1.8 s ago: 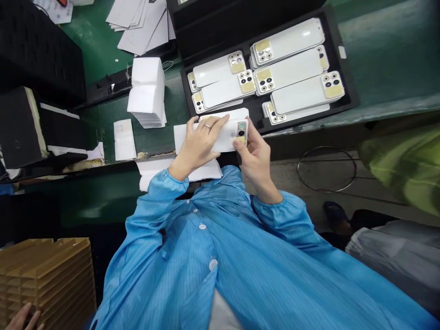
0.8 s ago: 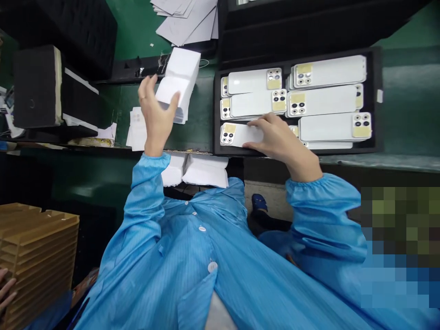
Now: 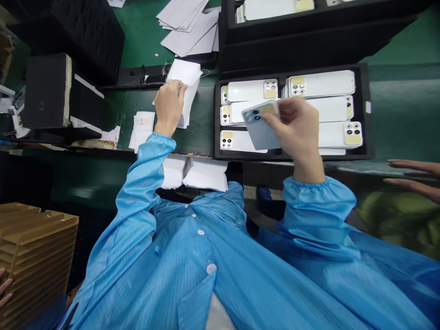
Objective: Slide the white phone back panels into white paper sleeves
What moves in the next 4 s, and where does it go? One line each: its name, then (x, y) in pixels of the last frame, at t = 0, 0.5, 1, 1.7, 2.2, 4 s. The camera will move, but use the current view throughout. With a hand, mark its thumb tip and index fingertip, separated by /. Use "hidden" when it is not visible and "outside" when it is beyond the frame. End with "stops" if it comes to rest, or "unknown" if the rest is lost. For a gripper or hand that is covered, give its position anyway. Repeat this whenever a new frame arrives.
white phone back panel: (263, 126) (267, 140) (280, 152) (289, 150) (280, 156) (233, 150)
white paper sleeve: (183, 79) (212, 56) (223, 142) (230, 139) (223, 135) (191, 151)
left hand: (186, 87)/(186, 89) (194, 82)/(200, 79) (235, 151)/(229, 139) (242, 157)/(239, 151) (231, 141)/(234, 138) (218, 155)/(222, 134)
right hand: (260, 117)/(268, 112) (279, 146)/(289, 138) (286, 166)/(321, 150) (296, 167)/(336, 156) (294, 166)/(320, 153) (240, 156)/(255, 134)

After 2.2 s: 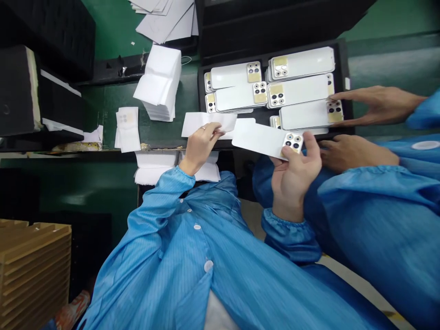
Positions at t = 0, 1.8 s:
white phone back panel: (267, 140) (220, 139)
white paper sleeve: (210, 126) (180, 144)
left hand: (218, 130)/(221, 127) (207, 146)/(209, 124)
right hand: (280, 149)/(304, 133) (228, 145)/(240, 120)

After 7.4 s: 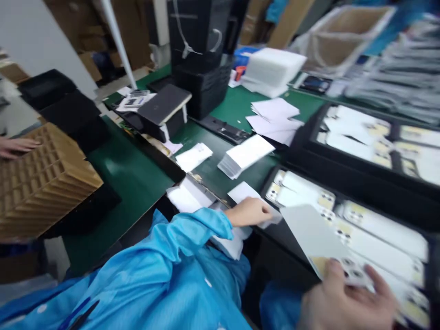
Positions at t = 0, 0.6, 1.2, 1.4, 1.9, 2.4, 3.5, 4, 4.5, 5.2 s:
white phone back panel: (323, 243) (324, 255) (305, 234) (305, 233) hidden hidden hidden hidden hidden hidden
white paper sleeve: (253, 201) (260, 197) (274, 203) (273, 211) (248, 199) (203, 150) (196, 152) stops
white phone back panel: (302, 204) (302, 204) (302, 204) (302, 204) (302, 204) (302, 204) (305, 214) (307, 213) (309, 213) (333, 253)
white paper sleeve: hidden hidden hidden hidden hidden hidden (260, 144) (254, 150) (274, 138) (270, 199)
left hand: (273, 216)/(266, 222) (280, 213)/(280, 217) (297, 238)/(320, 231) (274, 225)/(313, 222) (253, 212)/(275, 200) (213, 159)/(211, 142) (268, 150)/(264, 148) (271, 143)/(269, 145) (277, 137)/(283, 134) (273, 207)/(287, 211)
right hand: (323, 250)/(354, 256) (334, 260)/(358, 265) (312, 237)/(329, 233) (312, 235)/(323, 225) (273, 210)/(269, 203) (277, 197)/(282, 192) (312, 221)/(319, 208) unknown

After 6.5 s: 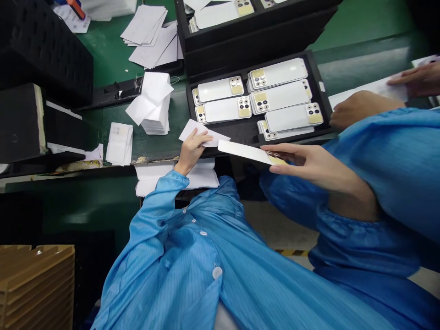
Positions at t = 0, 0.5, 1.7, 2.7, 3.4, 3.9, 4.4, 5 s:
white paper sleeve: (204, 136) (204, 135) (179, 157) (167, 164) (123, 141) stops
white paper sleeve: hidden hidden hidden hidden (158, 99) (157, 94) (174, 76) (196, 96)
left hand: (201, 141)/(211, 140) (204, 140)/(211, 141) (193, 160)/(193, 139) (185, 166)/(179, 147) (137, 142)/(118, 131) (172, 106)/(160, 92) (180, 104)/(158, 73) (201, 111)/(184, 89)
right hand: (263, 166)/(257, 149) (254, 161)/(255, 146) unknown

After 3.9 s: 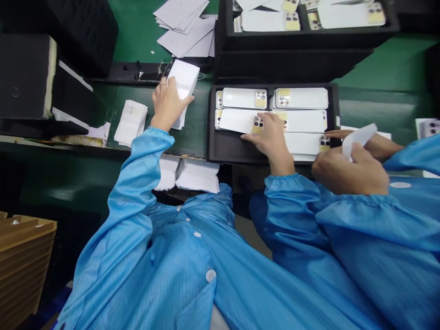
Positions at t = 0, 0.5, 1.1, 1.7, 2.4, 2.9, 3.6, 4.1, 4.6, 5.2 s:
white phone back panel: (242, 122) (245, 126) (246, 123) (254, 133) (273, 138) (272, 144) (265, 153) (257, 159) (254, 157) (253, 175)
white paper sleeve: (181, 82) (208, 68) (223, 96) (181, 71) (219, 127) (210, 133) (206, 124) (205, 132) (207, 132) (210, 137)
left hand: (196, 100)/(185, 81) (207, 99)/(194, 61) (226, 113)/(214, 85) (190, 61)/(181, 63) (214, 132)/(222, 136) (250, 144)/(240, 133) (225, 146)/(216, 133) (224, 138)/(223, 138) (223, 147)/(230, 147) (223, 151)/(229, 148)
right hand: (241, 134)/(255, 115) (244, 141)/(255, 121) (244, 142)/(259, 119) (248, 154)/(263, 132) (257, 161)/(274, 143) (257, 165)/(273, 150) (252, 173)/(268, 155) (249, 179)/(269, 155) (250, 175)/(266, 152) (255, 189)/(265, 164)

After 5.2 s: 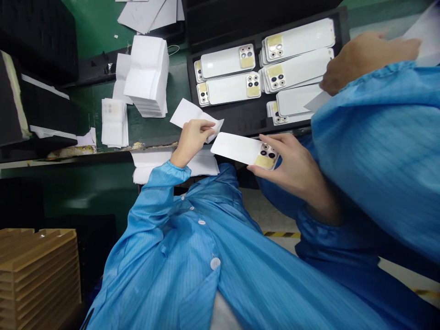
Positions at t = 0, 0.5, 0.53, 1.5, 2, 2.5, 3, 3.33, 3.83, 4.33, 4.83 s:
white phone back panel: (244, 150) (251, 149) (252, 149) (246, 141) (243, 137) (231, 137) (223, 133) hidden hidden hidden hidden
white paper sleeve: (197, 119) (201, 118) (201, 118) (195, 131) (198, 125) (207, 123) (197, 137) (192, 136) (163, 129) (118, 125) (112, 117)
left hand: (212, 131)/(217, 127) (214, 134)/(222, 132) (214, 134)/(222, 131) (210, 134)/(217, 130) (214, 133)/(221, 130) (225, 137)/(230, 124) (210, 150)/(216, 119) (207, 142)/(210, 114) (172, 132)/(152, 112) (131, 128)/(105, 117) (127, 118)/(100, 107)
right hand: (251, 165)/(258, 136) (256, 164)/(268, 129) (256, 164)/(268, 129) (248, 159)/(266, 122) (243, 153)/(262, 115) (225, 149)/(244, 118) (234, 134)/(236, 118) (216, 131)/(212, 122) (200, 144)/(196, 134) (212, 139)/(215, 125) (210, 140)/(212, 128)

